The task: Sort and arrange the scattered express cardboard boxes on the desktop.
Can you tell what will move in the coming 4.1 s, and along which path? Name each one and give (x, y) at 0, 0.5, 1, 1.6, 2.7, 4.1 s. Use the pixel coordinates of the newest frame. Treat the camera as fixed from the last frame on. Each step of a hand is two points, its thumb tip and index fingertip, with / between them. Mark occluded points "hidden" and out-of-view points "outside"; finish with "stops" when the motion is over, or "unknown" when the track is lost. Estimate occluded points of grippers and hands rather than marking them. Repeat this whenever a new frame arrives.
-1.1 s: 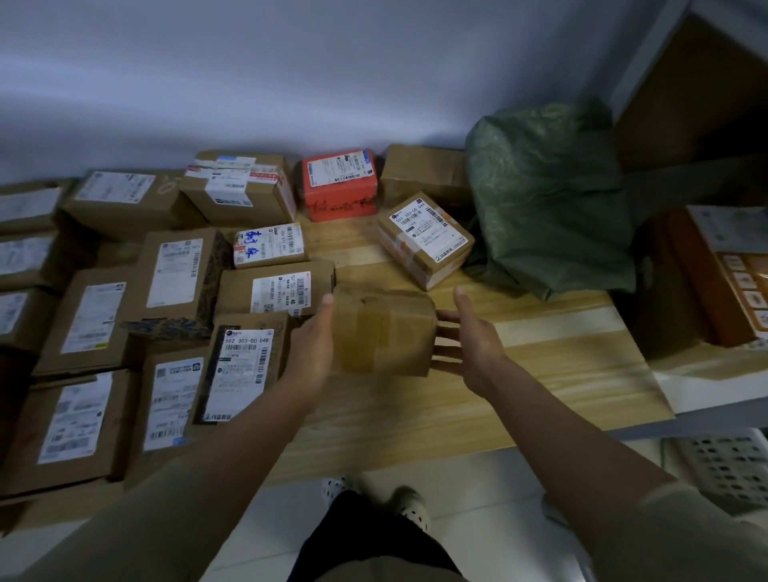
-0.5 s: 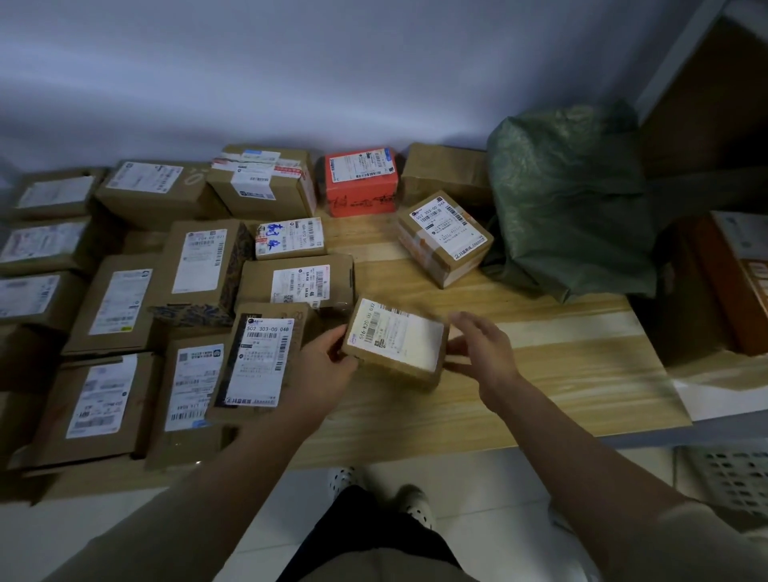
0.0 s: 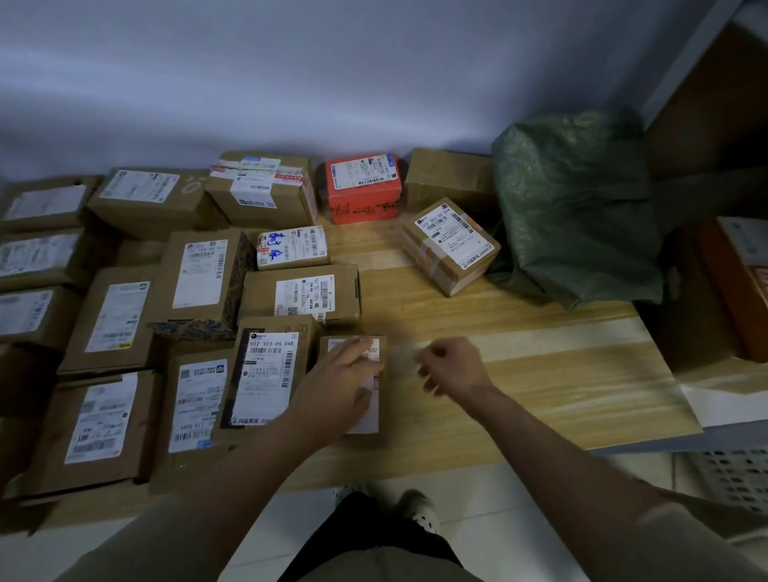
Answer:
small labeled brown box with red-printed tape: (450, 246) (439, 242) (384, 237) (382, 225) hidden (360, 243)
long brown box with yellow-cornered label: (450, 180) (450, 180) (450, 180) (437, 177) (408, 189) (419, 342)
left hand: (369, 383)/(384, 356) (346, 317)/(352, 292) (380, 283)/(377, 248) (377, 252)/(383, 217) (399, 201)/(417, 217) (297, 359)/(283, 338)
right hand: (419, 354)/(418, 362) (429, 267)/(469, 223) (415, 228)/(421, 215) (445, 199)/(446, 144) (442, 169)/(403, 189) (427, 339)/(435, 333)

